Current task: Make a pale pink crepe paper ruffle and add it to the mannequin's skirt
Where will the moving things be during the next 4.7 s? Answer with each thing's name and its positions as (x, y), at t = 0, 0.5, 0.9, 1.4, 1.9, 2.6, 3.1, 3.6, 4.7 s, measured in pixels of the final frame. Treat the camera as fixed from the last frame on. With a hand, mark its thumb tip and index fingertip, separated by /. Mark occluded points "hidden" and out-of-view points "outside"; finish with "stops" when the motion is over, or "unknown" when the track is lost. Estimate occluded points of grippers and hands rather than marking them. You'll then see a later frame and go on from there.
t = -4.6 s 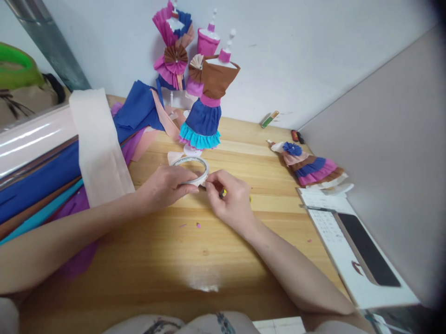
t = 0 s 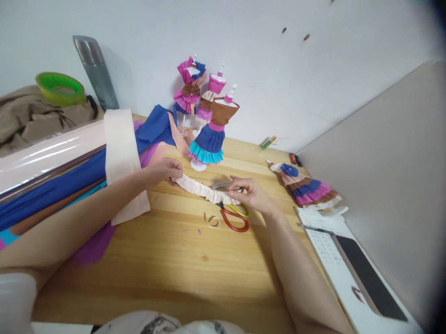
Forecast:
pale pink crepe paper ruffle: (206, 191) (206, 197) (195, 192) (198, 188) (196, 187) (197, 189) (198, 183) (198, 187) (200, 187)
left hand: (184, 177)/(180, 177) (186, 183)/(183, 182) (192, 184)/(190, 181) (198, 182)/(198, 169) (199, 177)/(199, 168) (199, 184)/(196, 174) (201, 189)/(201, 178) (202, 184)/(199, 182) (206, 190)/(203, 182)
right hand: (226, 193)/(229, 197) (222, 197)/(222, 197) (195, 189)/(195, 190) (201, 188)/(200, 189) (203, 188)/(199, 187) (202, 187)/(199, 189) (203, 183)/(201, 179) (203, 182)/(203, 187) (203, 181)/(206, 186)

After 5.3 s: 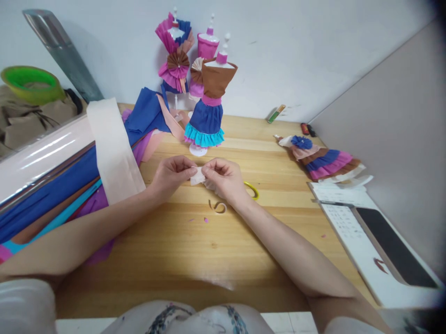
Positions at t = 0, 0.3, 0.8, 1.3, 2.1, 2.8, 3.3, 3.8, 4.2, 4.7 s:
pale pink crepe paper ruffle: (198, 176) (198, 173) (196, 172) (198, 169) (199, 169) (199, 167) (201, 169) (199, 164) (203, 169) (194, 180)
left hand: (202, 170)/(195, 171) (199, 168)/(194, 168) (197, 165)/(192, 166) (199, 173)/(197, 159) (200, 176)/(193, 175) (202, 177)/(196, 178) (201, 173)/(197, 174) (197, 168)/(190, 176) (197, 163)/(201, 157) (196, 173)/(197, 176)
right hand: (203, 168)/(204, 173) (205, 170)/(200, 164) (201, 179)/(198, 173) (202, 173)/(200, 175) (204, 172)/(201, 172) (205, 171)/(201, 157) (209, 170)/(201, 163) (205, 177)/(199, 173) (206, 174)/(202, 172) (206, 187)/(200, 189)

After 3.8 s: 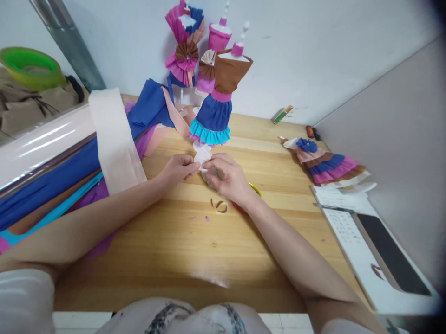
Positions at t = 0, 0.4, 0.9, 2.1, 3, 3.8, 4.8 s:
pale pink crepe paper ruffle: (203, 161) (207, 167) (197, 178) (206, 168) (202, 138) (208, 137) (197, 133)
white double-sided tape roll: hidden hidden hidden (226, 171) (239, 139) (245, 135) (228, 138)
left hand: (201, 165)/(193, 173) (202, 160)/(205, 154) (200, 170)/(201, 173) (186, 148)/(186, 151) (186, 116)/(187, 118) (193, 115)/(193, 115) (188, 114)/(187, 114)
right hand: (209, 174)/(203, 170) (210, 172)/(206, 169) (209, 185)/(203, 187) (227, 182)/(227, 187) (228, 150)/(231, 155) (232, 145)/(237, 151) (218, 150)/(223, 155)

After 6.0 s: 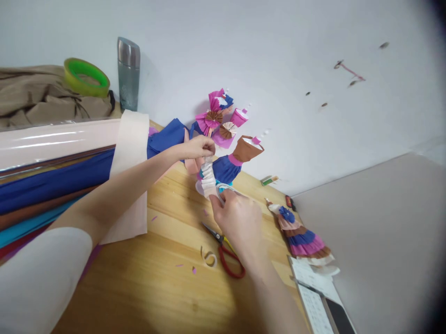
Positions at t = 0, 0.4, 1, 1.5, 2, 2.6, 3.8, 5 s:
pale pink crepe paper ruffle: (208, 178) (211, 179) (214, 178) (214, 178) (214, 178) (216, 178) (221, 181) (220, 179)
white double-sided tape roll: (229, 192) (235, 192) (241, 191) (241, 190) (243, 191) (246, 189) (238, 186) (245, 182)
left hand: (209, 155)/(213, 156) (209, 157)/(212, 159) (205, 157)/(209, 159) (208, 160)/(212, 163) (215, 163)/(212, 166) (213, 161)/(215, 161) (220, 183)/(221, 169) (232, 153)/(229, 146)
right hand: (216, 195)/(221, 201) (223, 195)/(228, 199) (230, 193)/(235, 199) (232, 193)/(237, 199) (233, 192)/(238, 198) (235, 190)/(240, 195) (237, 188)/(239, 193) (241, 185)/(243, 191)

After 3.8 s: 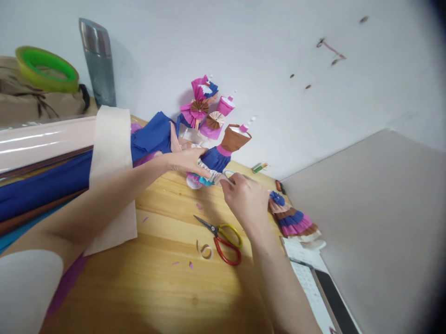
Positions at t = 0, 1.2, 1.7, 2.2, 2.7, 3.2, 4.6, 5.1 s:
white double-sided tape roll: (229, 177) (235, 173) (235, 175) (234, 175) (233, 182) (233, 196) (237, 179) (233, 180)
left hand: (210, 176)/(211, 162) (219, 145)/(215, 137) (221, 149)/(220, 148) (222, 159)/(219, 143) (233, 152)/(229, 145) (230, 150)/(227, 144) (227, 151)/(222, 149) (226, 153)/(231, 140)
right hand: (227, 180)/(230, 184) (231, 176)/(233, 182) (232, 179)/(234, 184) (231, 178)/(232, 182) (227, 179)/(230, 183) (236, 186)/(226, 185) (226, 187)/(229, 191) (225, 187)/(229, 190)

